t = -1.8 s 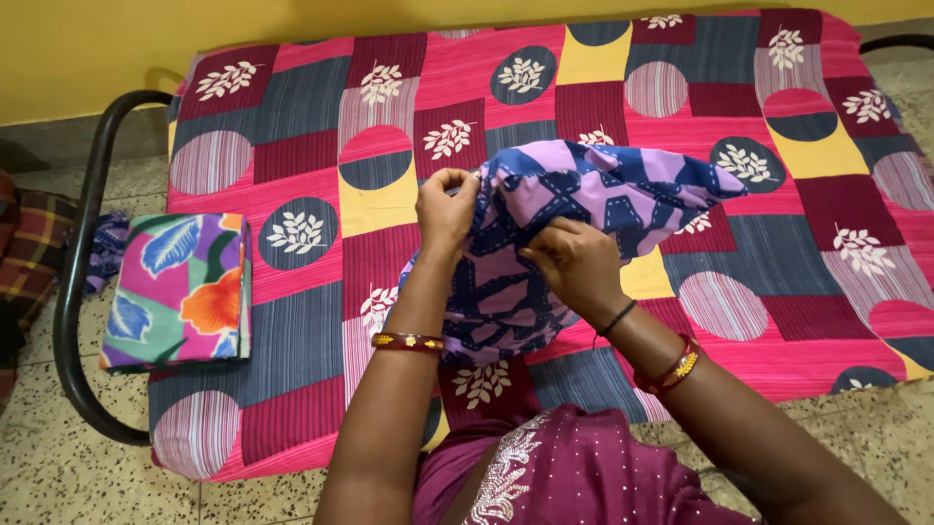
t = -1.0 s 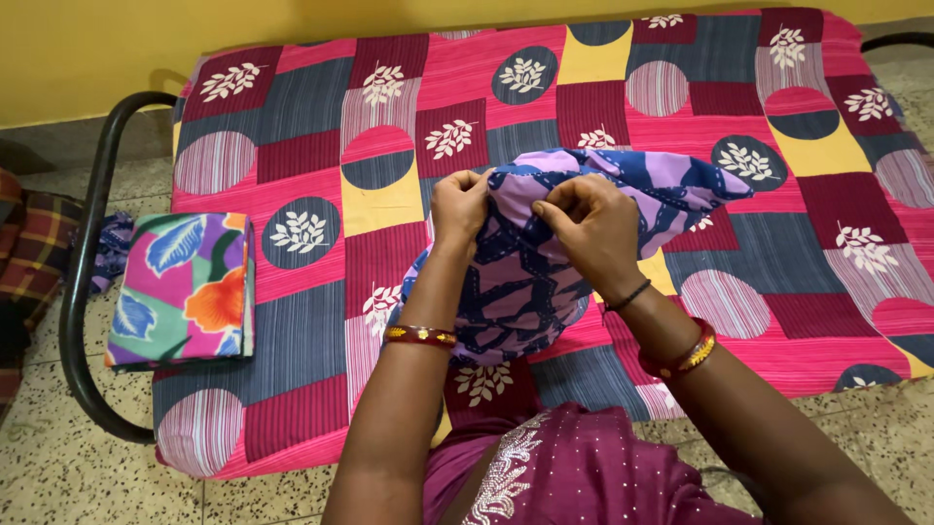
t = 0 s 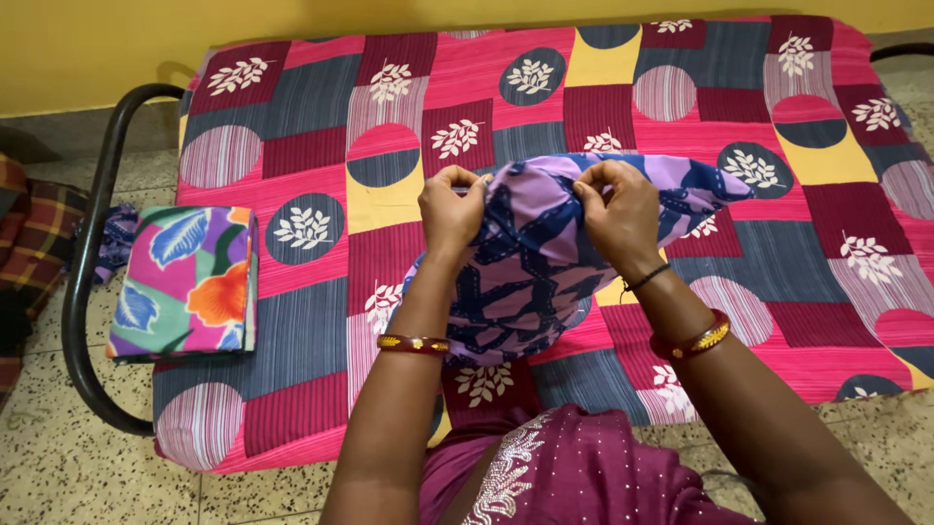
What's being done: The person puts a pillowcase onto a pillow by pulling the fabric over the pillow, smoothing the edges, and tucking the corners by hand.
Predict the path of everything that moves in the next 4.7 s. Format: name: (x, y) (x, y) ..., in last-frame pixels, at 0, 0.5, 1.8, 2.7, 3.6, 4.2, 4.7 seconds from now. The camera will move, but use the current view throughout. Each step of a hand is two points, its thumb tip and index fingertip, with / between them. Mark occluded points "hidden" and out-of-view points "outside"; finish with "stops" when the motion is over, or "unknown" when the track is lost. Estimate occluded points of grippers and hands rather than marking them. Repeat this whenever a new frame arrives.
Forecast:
pillow in purple and navy patterned pillowcase: (540, 248) (543, 247) (539, 241) (539, 242) (551, 244) (524, 236) (526, 238)
left hand: (486, 176)/(477, 185) (494, 187)/(481, 194) (482, 251)/(469, 241) (477, 260)/(471, 258) (520, 228)/(492, 194) (505, 225)/(469, 184) (488, 208)/(465, 195)
right hand: (577, 181)/(586, 183) (574, 179)/(577, 159) (544, 193)/(552, 160) (558, 184)/(567, 163) (565, 185)/(578, 151) (524, 297)/(522, 247) (550, 248)/(557, 246)

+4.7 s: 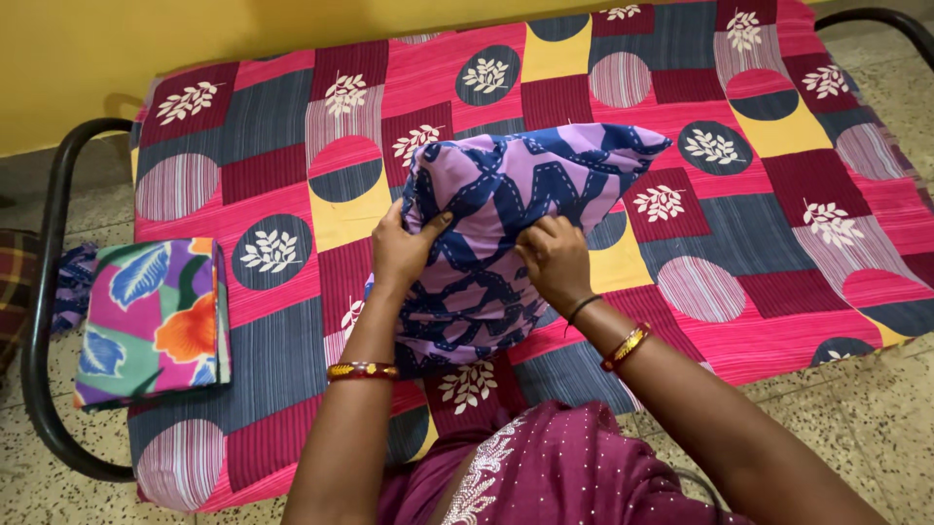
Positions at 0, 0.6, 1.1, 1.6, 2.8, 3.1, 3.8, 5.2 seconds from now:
pillow in purple and navy patterned pillowcase: (490, 242) (475, 246) (462, 259) (449, 253) (488, 205) (468, 208) stops
left hand: (449, 217)/(425, 205) (453, 207)/(415, 177) (401, 254)/(386, 232) (375, 286)/(336, 239) (456, 235)/(455, 227) (480, 243)/(457, 239) (493, 260)/(477, 243) (468, 248)/(458, 252)
right hand: (516, 249)/(522, 247) (496, 287)/(500, 280) (616, 179)/(621, 177) (597, 233)/(594, 187) (514, 214)/(524, 189) (501, 245)/(491, 217) (509, 236)/(513, 231) (490, 198)/(496, 215)

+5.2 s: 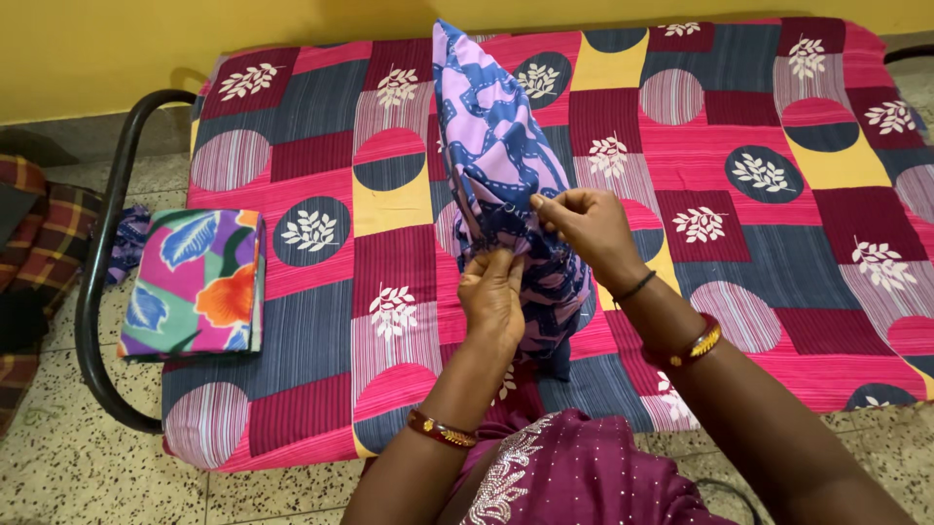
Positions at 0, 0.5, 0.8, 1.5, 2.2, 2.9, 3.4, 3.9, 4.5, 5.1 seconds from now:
left hand: (506, 250)/(496, 253) (482, 247)/(484, 243) (486, 235)/(488, 244) (501, 248)/(499, 254) (500, 246)/(493, 237) (471, 228)/(486, 241) (455, 233)/(487, 232) (464, 220)/(483, 226) (462, 205)/(486, 225) (484, 206)/(501, 219)
right hand: (538, 203)/(541, 221) (536, 231)/(543, 237) (535, 228)/(540, 233) (538, 222)/(545, 231) (532, 221)/(537, 233) (532, 230)/(541, 239) (520, 225)/(526, 242) (517, 237)/(536, 245) (517, 218)/(529, 233) (519, 220)/(536, 234)

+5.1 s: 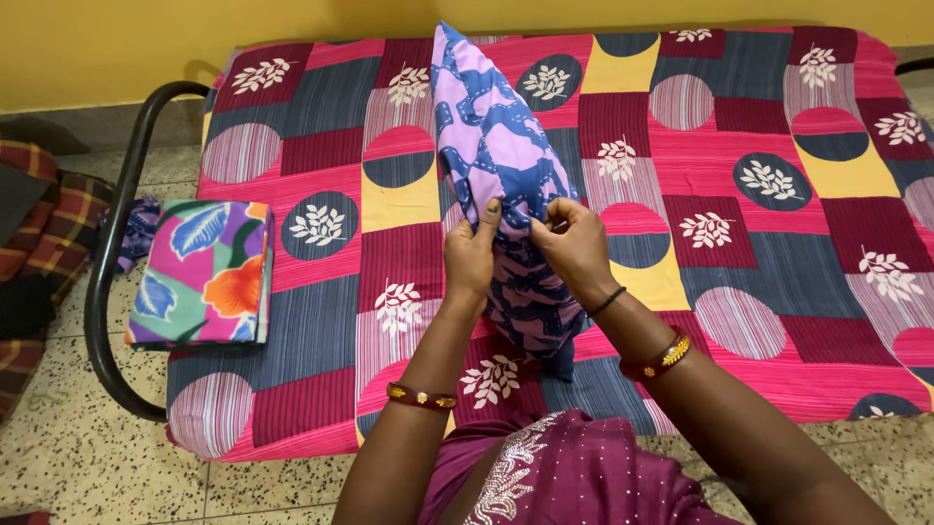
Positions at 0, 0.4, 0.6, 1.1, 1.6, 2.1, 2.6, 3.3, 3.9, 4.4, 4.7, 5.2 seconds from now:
pillow in purple and navy patterned pillowcase: (514, 203) (513, 207) (514, 207) (519, 208) (515, 207) (520, 209) (519, 211) (525, 211) (526, 220) (506, 207) (487, 225) (471, 240)
left hand: (493, 204)/(509, 217) (475, 207)/(502, 220) (475, 208)/(501, 218) (505, 222)/(506, 218) (484, 223)/(495, 216) (493, 218)/(485, 214) (498, 214)/(504, 216) (510, 236)/(537, 212) (530, 228)/(531, 216) (533, 106)/(524, 82) (511, 119)/(502, 102) (466, 147)/(449, 131)
right hand: (527, 219)/(543, 233) (526, 220)/(540, 237) (525, 223)/(543, 234) (539, 216)/(553, 222) (529, 224)/(539, 233) (541, 220)/(555, 226) (544, 208)/(549, 230) (550, 213)/(555, 233) (569, 232)/(563, 229) (602, 276)/(596, 279) (582, 261)/(575, 276) (564, 287)/(576, 296)

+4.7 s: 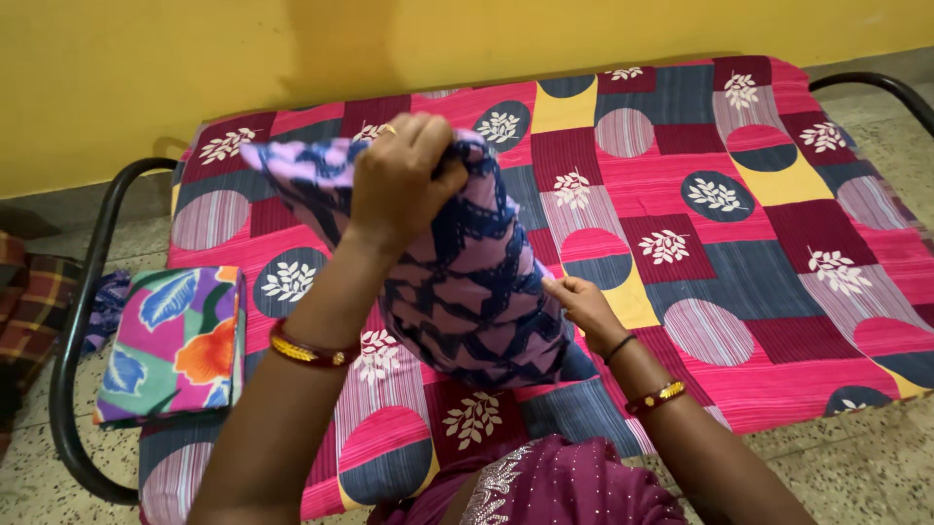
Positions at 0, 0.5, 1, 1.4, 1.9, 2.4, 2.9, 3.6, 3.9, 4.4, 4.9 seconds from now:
pillow in purple and navy patterned pillowcase: (450, 255) (438, 271) (442, 278) (464, 290) (477, 286) (482, 284) (482, 278) (485, 280) (487, 279) (499, 286) (501, 287)
left hand: (452, 157)/(440, 142) (414, 186)/(397, 172) (365, 163)/(335, 161) (425, 207)/(409, 194) (466, 206)/(456, 189) (471, 205)/(459, 191) (491, 192)/(469, 194) (496, 200)/(478, 193) (495, 201)/(483, 195) (508, 209)/(498, 202) (504, 207)/(496, 201)
right hand: (549, 281)/(545, 296) (538, 308)/(551, 316) (576, 320)/(587, 330) (565, 297)/(573, 291) (538, 255)/(537, 261) (550, 247)/(556, 244) (515, 268)/(526, 263) (520, 284)/(531, 284) (523, 277)/(537, 276) (522, 250)/(533, 222) (551, 232)/(553, 227)

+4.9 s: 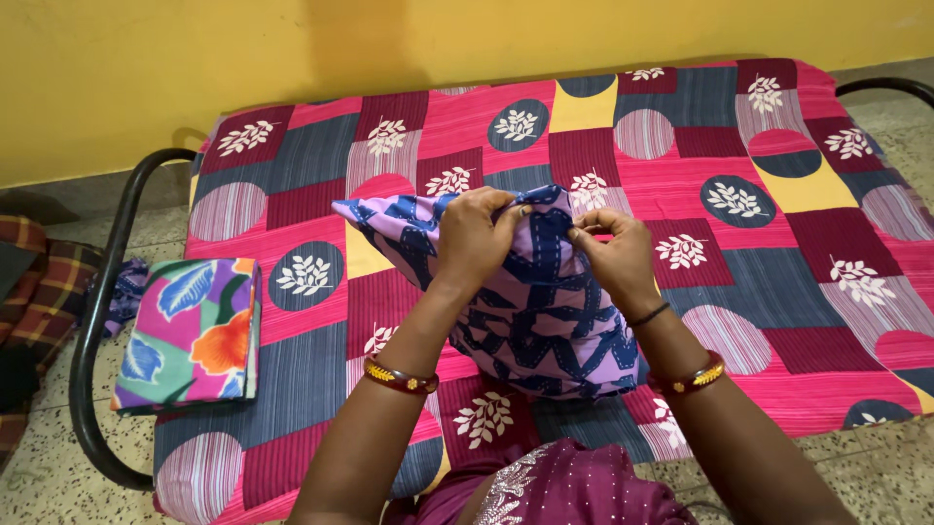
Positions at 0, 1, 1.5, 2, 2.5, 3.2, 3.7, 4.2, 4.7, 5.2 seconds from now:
pillow in purple and navy patterned pillowcase: (518, 286) (541, 284) (545, 285) (556, 286) (558, 290) (572, 294) (581, 245) (554, 265) stops
left hand: (524, 205)/(516, 199) (478, 268)/(473, 259) (485, 263)/(479, 254) (501, 291)/(491, 285) (452, 241)/(448, 240) (436, 225)/(428, 211) (445, 138)/(431, 140) (482, 200)/(473, 204) (492, 228)/(484, 218) (481, 249)/(475, 247)
right hand: (570, 231)/(572, 226) (588, 254)/(591, 233) (587, 275)/(591, 253) (618, 259)/(625, 239) (648, 287)/(655, 268) (685, 300)/(687, 276) (773, 185)/(792, 161) (661, 198)/(677, 167) (545, 214)/(549, 187) (556, 226)/(562, 201)

